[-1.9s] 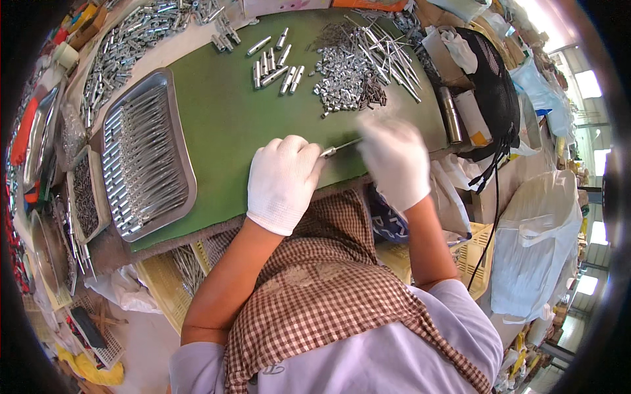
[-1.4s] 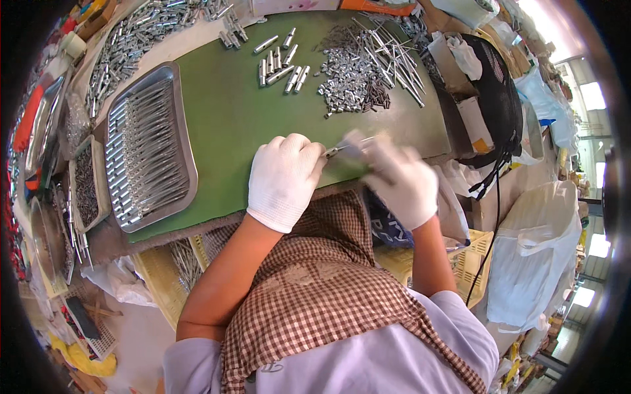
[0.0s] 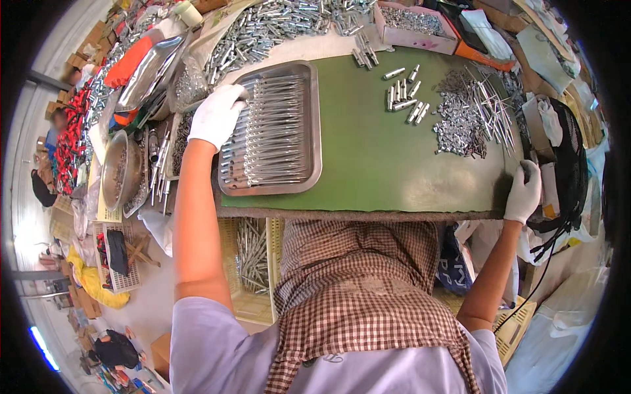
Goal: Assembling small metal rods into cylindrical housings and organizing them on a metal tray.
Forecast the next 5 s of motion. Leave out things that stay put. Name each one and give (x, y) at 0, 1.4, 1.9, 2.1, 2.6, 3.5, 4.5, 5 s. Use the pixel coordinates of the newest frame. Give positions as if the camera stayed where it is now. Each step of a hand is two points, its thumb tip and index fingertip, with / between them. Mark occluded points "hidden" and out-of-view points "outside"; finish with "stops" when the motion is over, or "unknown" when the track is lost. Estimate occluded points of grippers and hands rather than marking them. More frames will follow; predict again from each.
cylindrical metal housing: (393, 73) (393, 73) (393, 73) (393, 73) (393, 73) (412, 174) (418, 184) (419, 184)
thin metal rod: hidden hidden hidden hidden (357, 140) (440, 185) (449, 181) (450, 181)
left hand: (241, 103)/(243, 97) (250, 100)/(254, 97) (251, 100)/(256, 95) (252, 99)/(255, 96) (292, 83)/(294, 80) (412, 175)/(415, 166) (410, 187)/(416, 170) (412, 188)/(413, 180)
right hand: (522, 168)/(525, 163) (296, 121)/(299, 113) (281, 105)/(283, 99) (280, 104)/(281, 97) (366, 155)/(361, 137) (449, 193)/(448, 185) (474, 167)/(477, 161) (474, 158)/(476, 155)

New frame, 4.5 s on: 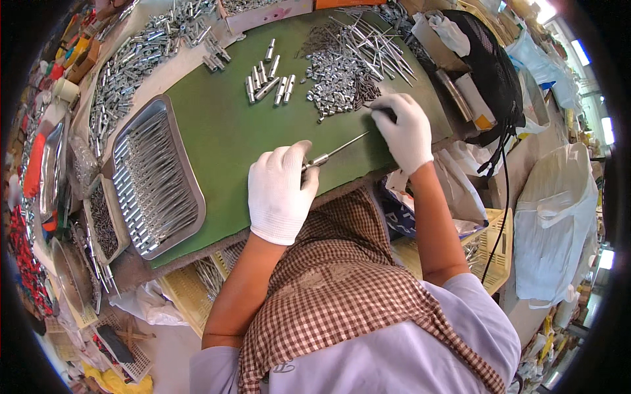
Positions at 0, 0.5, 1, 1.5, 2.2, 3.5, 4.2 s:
metal hammer with cylindrical head: (454, 96) (454, 96) (454, 96) (454, 96) (454, 91) (454, 113) (454, 113)
cylindrical metal housing: (315, 163) (317, 161) (317, 160) (312, 163) (321, 158) (315, 159) (165, 150)
thin metal rod: (348, 144) (348, 143) (336, 151) (343, 147) (352, 142) (346, 144) hidden
left hand: (308, 169)/(305, 150) (311, 170)/(308, 161) (311, 170)/(308, 161) (309, 170)/(301, 166) (312, 166)/(310, 162) (309, 169)/(306, 160) (177, 152)/(172, 148)
right hand: (373, 115)/(374, 107) (370, 106)/(371, 101) (340, 155)/(330, 144) (328, 161)/(319, 152) (448, 95)/(456, 75) (380, 136)/(378, 122) (360, 143)/(359, 132)

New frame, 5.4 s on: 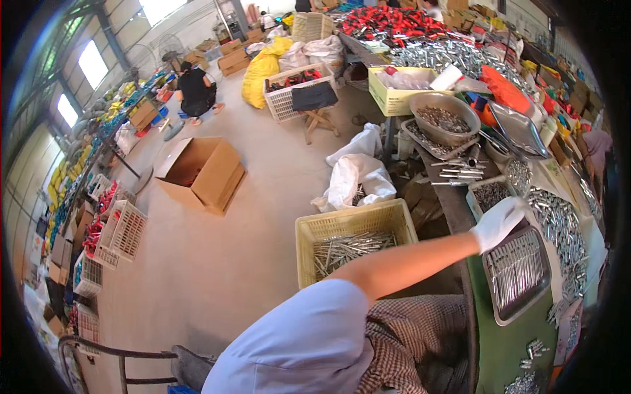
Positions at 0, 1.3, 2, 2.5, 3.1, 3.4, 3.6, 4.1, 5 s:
left hand: (520, 215)/(521, 210) (421, 322)/(418, 314) (424, 326)/(420, 319) (422, 328)/(417, 321) (421, 325)/(414, 318) (422, 323)/(416, 316) (420, 321)/(414, 316) (454, 347)/(460, 341) (543, 317)/(546, 312)
right hand: outside outside outside outside outside outside (492, 387)/(491, 392) (483, 387)/(485, 388) (479, 376)/(478, 382)

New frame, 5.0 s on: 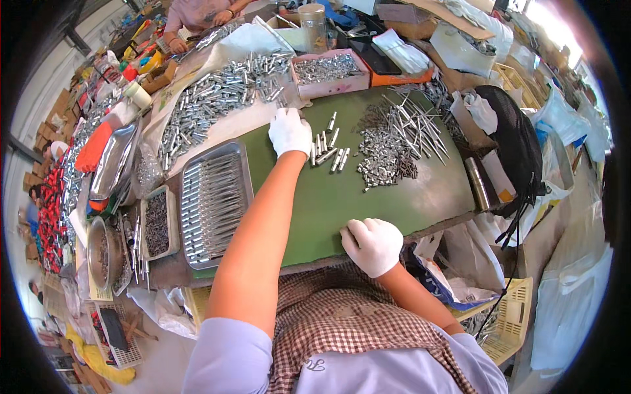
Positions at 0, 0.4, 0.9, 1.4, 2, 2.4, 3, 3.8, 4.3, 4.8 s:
bunch of cylindrical metal housings: (292, 116) (300, 143) stops
cylindrical metal housing: hidden hidden hidden (353, 216) (362, 220) (367, 226) (371, 226) (363, 227) stops
thin metal rod: hidden hidden hidden (423, 128) (390, 213) (393, 212) (392, 213) (388, 218) (388, 218) (372, 203)
left hand: (303, 122)/(298, 117) (296, 119)/(290, 118) (272, 109)/(259, 111) (346, 221)/(339, 217) (356, 227)/(356, 211) (362, 237)/(364, 215) (363, 236)/(363, 222) (353, 233)/(352, 225) (354, 236)/(354, 217) (354, 240)/(350, 221)
right hand: (347, 230)/(354, 232) (344, 231)/(356, 237) (398, 167)/(400, 167) (423, 134)/(428, 131) (409, 213)/(405, 206) (409, 214)/(406, 206) (409, 212)/(407, 206) (405, 216)/(402, 210) (405, 216)/(401, 210) (392, 227)/(378, 218)

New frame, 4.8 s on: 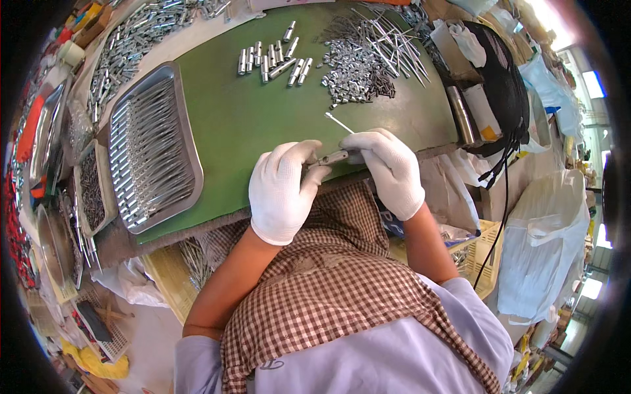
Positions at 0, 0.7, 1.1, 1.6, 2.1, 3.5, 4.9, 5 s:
cylindrical metal housing: (331, 159) (322, 164) (200, 255) hidden hidden hidden hidden hidden
thin metal rod: (342, 124) (324, 124) (334, 110) (343, 96) (321, 120) (352, 141) stops
left hand: (320, 170)/(315, 146) (313, 173)/(302, 150) (203, 261)/(202, 258) (135, 271)/(129, 267) (274, 147)/(276, 137) (316, 160)/(314, 136) (323, 158)/(321, 148) (323, 158)/(319, 150)
right hand: (368, 153)/(351, 142) (351, 156)/(336, 148) (372, 114)/(359, 107) (363, 122)/(350, 111) (346, 135)/(336, 121) (369, 140)/(366, 133) (350, 145)/(345, 134) (347, 145)/(341, 134)

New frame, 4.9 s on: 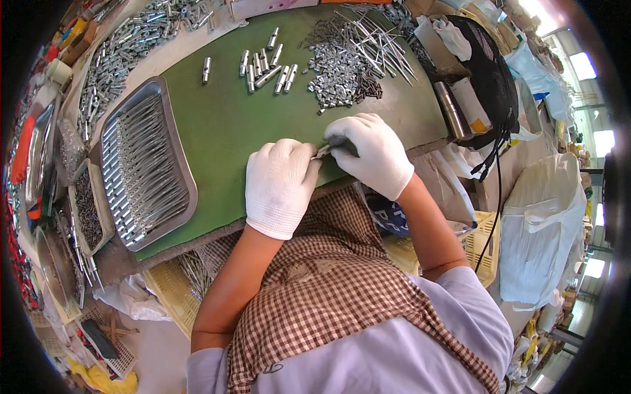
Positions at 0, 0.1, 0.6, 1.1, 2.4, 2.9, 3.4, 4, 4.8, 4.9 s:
metal hammer with cylindrical head: (450, 110) (450, 110) (450, 110) (349, 161) (454, 107) stops
thin metal rod: (337, 146) (339, 144) (350, 136) (355, 131) (130, 111) hidden hidden hidden hidden hidden
cylindrical metal housing: (321, 153) (322, 153) (319, 153) (314, 154) (106, 129) hidden hidden hidden hidden hidden
cylindrical metal housing: (206, 70) (206, 70) (206, 70) (206, 70) (206, 70) (206, 70) (206, 70) (231, 71) (332, 157) (333, 155)
thin metal rod: hidden hidden hidden hidden hidden hidden (422, 92) (361, 142) (345, 143) (346, 142)
left hand: (313, 164)/(310, 154) (313, 164)/(309, 156) (312, 163)/(308, 157) (309, 163)/(308, 156) (107, 129)/(107, 123) (125, 118)/(115, 118) (126, 130)/(112, 123) (224, 71)/(218, 65) (318, 162)/(316, 155) (319, 163)/(317, 155)
right hand: (339, 148)/(333, 138) (336, 149)/(330, 138) (391, 125)/(388, 104) (362, 175)/(361, 132) (402, 54)/(409, 51) (414, 51)/(421, 51) (450, 94)/(448, 89) (376, 147)/(374, 138) (360, 139)/(358, 133) (363, 134)/(362, 128)

